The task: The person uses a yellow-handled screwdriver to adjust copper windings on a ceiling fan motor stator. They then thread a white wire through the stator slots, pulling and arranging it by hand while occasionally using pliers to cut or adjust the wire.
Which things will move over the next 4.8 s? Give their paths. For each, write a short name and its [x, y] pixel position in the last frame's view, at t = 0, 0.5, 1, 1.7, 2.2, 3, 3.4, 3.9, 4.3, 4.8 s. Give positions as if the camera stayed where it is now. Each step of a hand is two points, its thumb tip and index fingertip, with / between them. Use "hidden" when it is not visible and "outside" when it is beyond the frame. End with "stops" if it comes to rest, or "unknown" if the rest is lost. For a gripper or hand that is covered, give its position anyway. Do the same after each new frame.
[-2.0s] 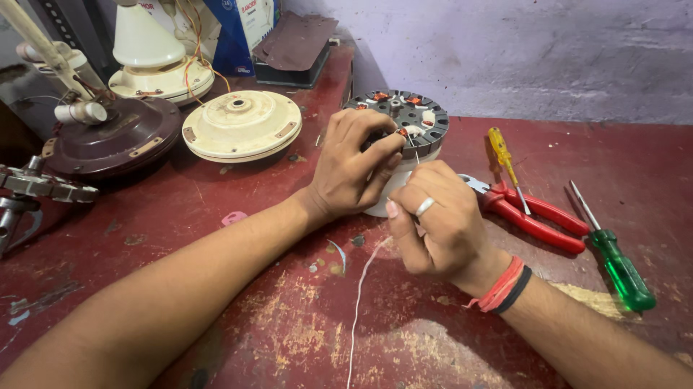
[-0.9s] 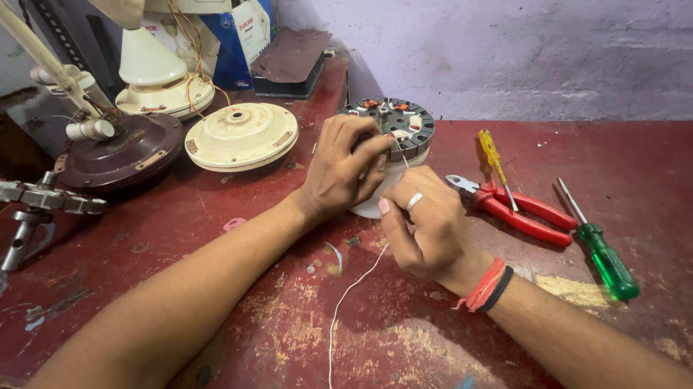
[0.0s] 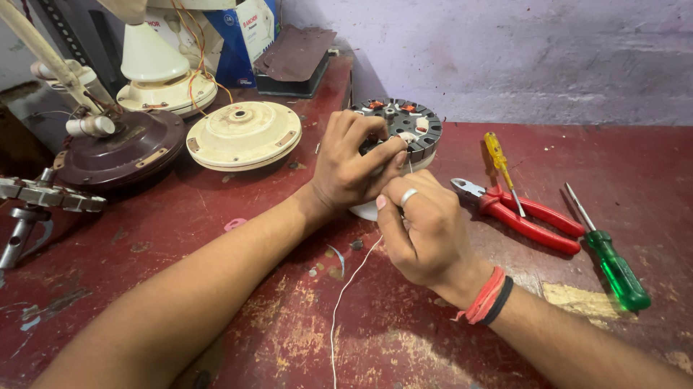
thin white wire: [355, 271] [365, 276] [419, 281] [473, 187] [494, 224] [445, 241] [434, 238] [430, 236] [434, 236] [428, 235]
left hand: [401, 155]/[401, 140] [394, 159]/[392, 135] [409, 180]/[414, 155] [441, 235]/[432, 223] [461, 269]/[431, 266] [410, 151]/[411, 131] [425, 138]/[426, 133] [417, 134]/[411, 141] [399, 117]/[403, 122] [412, 131]/[409, 135]
right hand: [384, 196]/[392, 210] [392, 199]/[397, 201] [423, 190]/[419, 189] [560, 94]/[558, 86] [610, 108]/[607, 105] [449, 134]/[457, 127] [430, 148]/[435, 137] [430, 151]/[434, 150] [443, 146]/[446, 147] [424, 151]/[432, 146]

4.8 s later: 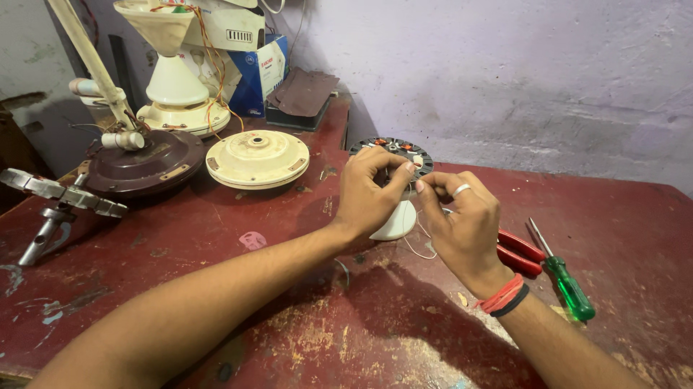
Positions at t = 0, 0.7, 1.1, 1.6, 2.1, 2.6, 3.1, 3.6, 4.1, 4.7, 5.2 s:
thin white wire: [419, 255] [421, 256] [421, 255] [422, 255] [422, 255] [422, 255] [404, 196] [418, 207] [444, 176] [426, 178] [428, 181]
left hand: [409, 166]/[405, 170] [380, 175]/[387, 163] [383, 177]/[389, 166] [385, 166]/[390, 163] [394, 164]/[398, 163] [378, 141]/[382, 144] [359, 130]/[364, 134] [346, 128]/[354, 134] [338, 126]/[348, 131] [420, 131]/[420, 133] [435, 177]/[435, 189]
right hand: [419, 184]/[425, 180] [426, 180]/[430, 181] [426, 176]/[424, 182] [417, 178]/[420, 178] [412, 180]/[417, 170] [422, 181]/[424, 182] [398, 217]/[404, 226] [451, 304]/[426, 295] [496, 167]/[490, 188] [432, 177]/[432, 171] [444, 164]/[453, 159]

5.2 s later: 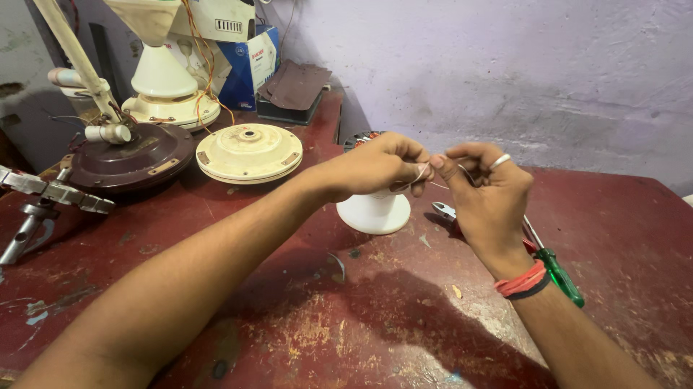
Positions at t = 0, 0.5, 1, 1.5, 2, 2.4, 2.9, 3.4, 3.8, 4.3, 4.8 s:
thin white wire: [422, 175] [415, 177] [399, 178] [393, 170] [407, 245] [385, 272] [408, 231] [404, 252] [372, 259] [393, 228] [406, 183]
left hand: [429, 171]/[429, 183] [407, 144]/[411, 152] [405, 144]/[413, 141] [390, 120]/[394, 114] [381, 137]/[365, 151] [403, 244]/[376, 253] [397, 316]/[402, 335] [389, 289]/[372, 282] [374, 165]/[373, 157] [384, 163]/[386, 160] [384, 190]/[383, 159]
right hand: [438, 158]/[447, 153] [432, 178]/[438, 174] [375, 210]/[393, 212] [399, 227]/[407, 235] [449, 327]/[442, 325] outside [410, 199]/[399, 219] [439, 161]/[418, 170] [423, 174]/[407, 197] [423, 178]/[430, 173] [412, 192]/[405, 199]

